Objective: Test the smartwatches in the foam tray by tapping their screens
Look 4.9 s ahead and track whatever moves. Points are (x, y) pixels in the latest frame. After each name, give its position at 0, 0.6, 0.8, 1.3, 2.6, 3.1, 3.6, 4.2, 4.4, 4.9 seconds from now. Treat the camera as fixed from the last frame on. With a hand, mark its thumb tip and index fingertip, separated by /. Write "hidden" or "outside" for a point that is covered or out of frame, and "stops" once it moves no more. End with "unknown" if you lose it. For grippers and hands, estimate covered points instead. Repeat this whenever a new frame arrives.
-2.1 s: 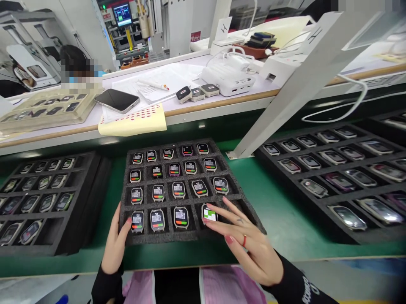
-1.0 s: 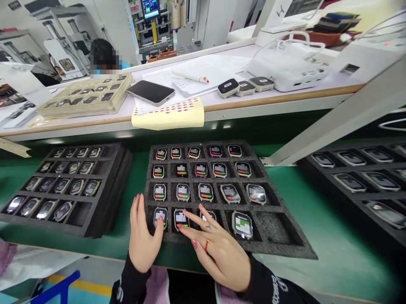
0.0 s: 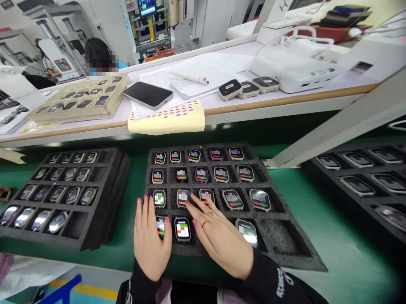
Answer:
black foam tray of smartwatches: (206, 190) (206, 190) (206, 190) (206, 190) (205, 191) (215, 209) stops
silver square smartwatch: (160, 227) (160, 227) (160, 227) (160, 227) (159, 226) (166, 248) stops
silver square smartwatch: (247, 232) (247, 232) (247, 232) (247, 232) (244, 230) (265, 263) stops
left hand: (165, 219)/(154, 196) (158, 221)/(141, 200) (157, 227)/(140, 201) (161, 224)/(150, 199) (147, 191)/(150, 183) (150, 202)/(152, 193) (160, 175)/(150, 167) (160, 179)/(152, 168) (162, 180)/(151, 168) (162, 183)/(152, 169)
right hand: (197, 220)/(181, 202) (223, 220)/(205, 200) (236, 218)/(219, 196) (269, 221)/(250, 200) (283, 197)/(267, 182) (307, 220)/(292, 199) (304, 204)/(294, 176) (283, 206)/(255, 188) (262, 207)/(239, 190) (243, 205)/(221, 188)

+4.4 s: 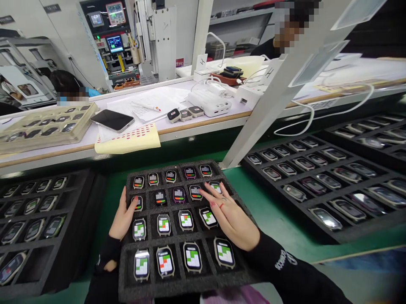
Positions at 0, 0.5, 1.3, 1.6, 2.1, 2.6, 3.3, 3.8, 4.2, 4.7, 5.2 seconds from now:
left hand: (135, 196)/(126, 186) (135, 198)/(127, 187) (137, 202)/(127, 188) (135, 202)/(126, 188) (132, 194)/(129, 182) (138, 196)/(138, 184) (137, 197)/(138, 183) (154, 195)/(155, 179) (154, 193)/(155, 179) (116, 193)/(126, 185) (119, 193)/(127, 188)
right hand: (210, 203)/(194, 193) (194, 204)/(180, 193) (190, 204)/(177, 198) (186, 204)/(172, 192) (179, 205)/(167, 195) (175, 205)/(162, 196) (190, 203)/(175, 199) (197, 192)/(181, 188) (200, 189)/(183, 185) (178, 181)/(169, 179) (194, 175)/(185, 174)

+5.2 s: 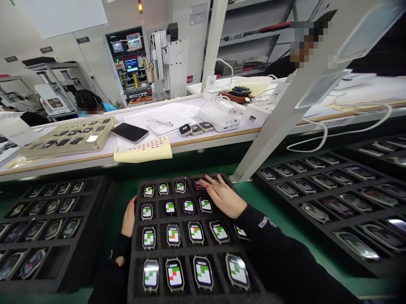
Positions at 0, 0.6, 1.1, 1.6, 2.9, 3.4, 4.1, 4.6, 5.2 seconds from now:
black foam tray of smartwatches: (193, 225) (194, 225) (194, 225) (194, 225) (185, 212) (186, 209) stops
silver square smartwatch: (150, 275) (150, 275) (150, 275) (150, 275) (146, 251) (149, 246) (148, 249) (148, 252) (172, 210)
silver square smartwatch: (237, 271) (237, 271) (237, 271) (237, 271) (221, 247) (222, 242) (219, 249) (215, 240) (207, 242)
left hand: (131, 199)/(138, 195) (132, 199)/(139, 197) (132, 199)/(138, 196) (132, 199)/(138, 196) (133, 210)/(138, 203) (127, 211)/(131, 206) (144, 238)/(145, 245) (144, 235)/(149, 237) (178, 217)/(172, 199)
right hand: (205, 186)/(195, 185) (207, 189)/(198, 187) (225, 181)/(213, 179) (224, 187)/(217, 193) unknown

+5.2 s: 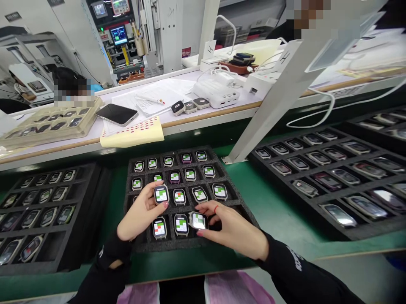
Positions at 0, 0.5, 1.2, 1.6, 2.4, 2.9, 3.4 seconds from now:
silver square smartwatch: (161, 194) (171, 185) (170, 189) (171, 189) (173, 191) stops
silver square smartwatch: (198, 220) (200, 201) (191, 187) (193, 195) stops
left hand: (169, 200)/(163, 183) (182, 191)/(172, 173) (178, 194)/(171, 177) (178, 193)/(172, 177) (176, 194)/(175, 180) (178, 194)/(175, 181) (174, 189)/(176, 181)
right hand: (199, 229)/(195, 211) (199, 212)/(193, 195) (192, 181)/(187, 183) (192, 181)/(182, 183) (189, 190)/(185, 184) (187, 192)/(183, 186) (187, 190)/(185, 188)

